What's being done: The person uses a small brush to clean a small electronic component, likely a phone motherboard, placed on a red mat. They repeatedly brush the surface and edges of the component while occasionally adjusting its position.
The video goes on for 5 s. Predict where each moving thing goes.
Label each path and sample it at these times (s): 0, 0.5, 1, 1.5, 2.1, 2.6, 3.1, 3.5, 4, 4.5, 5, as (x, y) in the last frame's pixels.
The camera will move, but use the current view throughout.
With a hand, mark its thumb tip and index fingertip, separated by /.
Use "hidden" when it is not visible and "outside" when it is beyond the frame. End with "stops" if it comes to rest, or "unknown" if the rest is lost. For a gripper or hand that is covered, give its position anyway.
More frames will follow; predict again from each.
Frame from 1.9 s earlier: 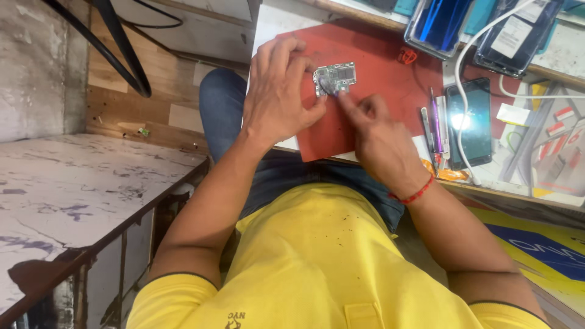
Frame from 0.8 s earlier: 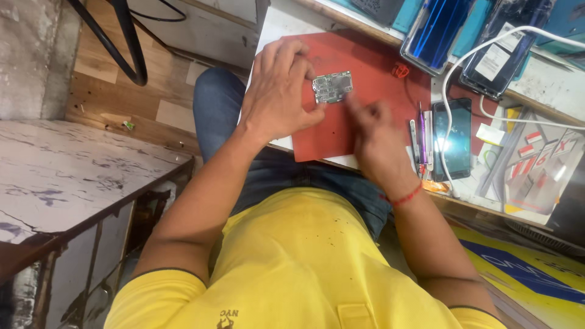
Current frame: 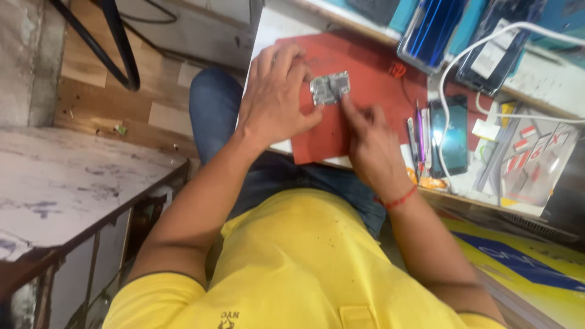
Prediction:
small cleaning brush: (337, 89) (343, 84) (336, 88) (332, 91) (325, 91) (326, 89) (345, 80) (326, 93) (347, 72) (325, 90) (314, 90)
right hand: (361, 122)/(345, 90) (365, 125)/(349, 92) (359, 120)/(342, 89) (361, 123)/(342, 92) (351, 119)/(337, 90) (355, 117)/(337, 88) (361, 126)/(344, 93) (361, 124)/(342, 91) (363, 117)/(347, 87) (359, 123)/(337, 91) (351, 120)/(330, 90)

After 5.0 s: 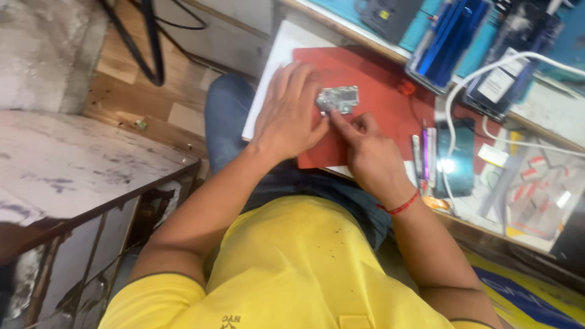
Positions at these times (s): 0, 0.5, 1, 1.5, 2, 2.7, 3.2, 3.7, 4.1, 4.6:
small cleaning brush: (327, 106) (325, 105) (336, 106) (334, 106) (343, 105) (338, 100) (334, 101) (337, 111) (353, 99) (340, 107)
right hand: (361, 136)/(342, 107) (357, 136)/(335, 103) (364, 139)/(345, 110) (363, 143)/(347, 110) (363, 134)/(348, 104) (366, 135)/(350, 102) (362, 131)/(346, 102) (359, 138)/(343, 103) (369, 141)/(354, 110) (370, 140)/(353, 108)

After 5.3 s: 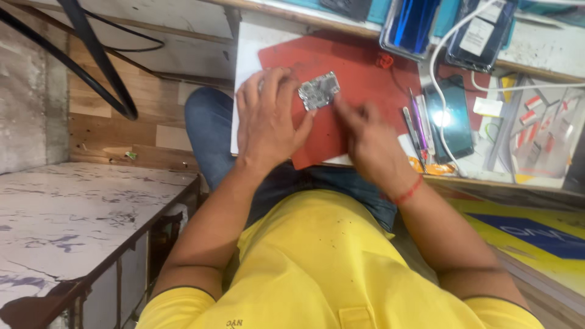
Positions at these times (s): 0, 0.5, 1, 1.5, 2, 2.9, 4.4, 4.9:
small cleaning brush: (332, 90) (315, 107) (312, 106) (311, 109) (313, 107) (332, 82) (335, 79) (323, 76)
right hand: (358, 132)/(339, 100) (354, 130)/(330, 101) (354, 129)/(327, 99) (347, 123)/(322, 96) (352, 130)/(332, 102) (352, 125)/(333, 98) (361, 127)/(341, 93) (353, 122)/(332, 92)

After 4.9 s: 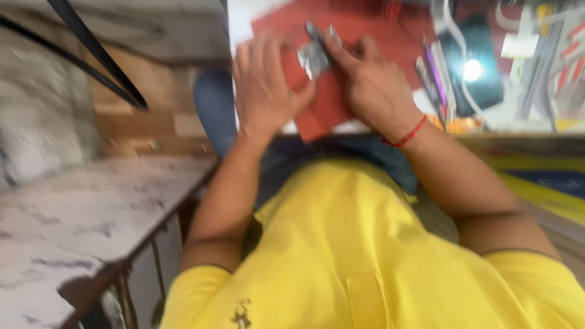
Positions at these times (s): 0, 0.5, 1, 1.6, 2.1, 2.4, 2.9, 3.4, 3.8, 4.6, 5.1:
small cleaning brush: (316, 35) (318, 70) (306, 66) (323, 32) (313, 50) (324, 42) (323, 64) (314, 71) (322, 39) (311, 66) (330, 51)
left hand: (313, 81)/(290, 43) (311, 76)/(289, 36) (307, 84)/(286, 51) (307, 80)/(287, 47) (307, 87)/(287, 58) (309, 85)/(289, 54) stops
right hand: (356, 83)/(328, 52) (351, 92)/(316, 61) (354, 97)/(327, 66) (358, 82)/(332, 46) (351, 88)/(329, 60) (357, 84)/(333, 50) (351, 91)/(323, 60) (356, 91)/(325, 58) (357, 81)/(328, 53) (355, 85)/(325, 58) (356, 77)/(334, 45)

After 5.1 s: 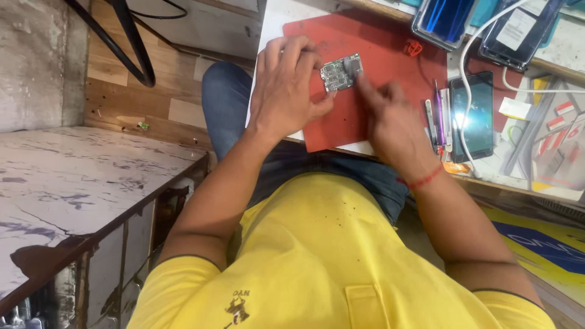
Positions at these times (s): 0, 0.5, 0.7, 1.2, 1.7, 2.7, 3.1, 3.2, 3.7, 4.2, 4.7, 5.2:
small phone circuit board: (342, 72) (341, 71) (343, 69) (342, 72) (339, 69) (339, 69) (341, 70) (339, 68) (337, 66) (335, 75) (343, 57) (342, 69)
small cleaning brush: (353, 69) (336, 80) (331, 80) (335, 74) (342, 72) (343, 63) (338, 83) (334, 64) (343, 59) (338, 67) (336, 65) (331, 81)
left hand: (327, 91)/(314, 61) (328, 93)/(316, 62) (326, 93)/(315, 64) (326, 93)/(316, 56) (326, 93)/(315, 59) (327, 92)/(316, 61) (325, 92)/(314, 57) (325, 93)/(314, 57) (328, 95)/(315, 55) (326, 94)/(315, 53) (328, 86)/(316, 48) (328, 92)/(316, 59)
right hand: (372, 99)/(357, 65) (373, 104)/(352, 76) (368, 104)/(345, 76) (367, 103)/(344, 72) (372, 101)/(353, 73) (368, 100)/(349, 69) (367, 112)/(342, 80) (364, 107)/(341, 73) (372, 103)/(355, 67) (371, 100)/(347, 62) (376, 97)/(353, 62) (367, 107)/(346, 73)

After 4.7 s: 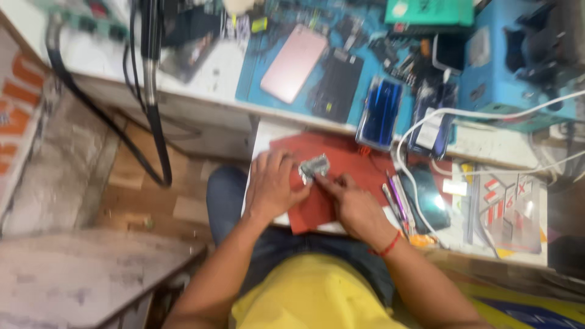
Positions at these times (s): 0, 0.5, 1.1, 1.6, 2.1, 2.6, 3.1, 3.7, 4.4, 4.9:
small cleaning brush: (311, 173) (309, 184) (322, 163) (320, 160) (320, 171) (315, 176) (311, 176) (320, 164) (307, 183) (308, 179)
right hand: (344, 194)/(323, 170) (338, 201)/(319, 178) (344, 200)/(325, 176) (341, 199)/(323, 179) (342, 198)/(322, 174) (339, 197)/(321, 175) (340, 197)/(320, 175) (340, 194)/(323, 172) (333, 203)/(313, 178) (338, 197)/(317, 176)

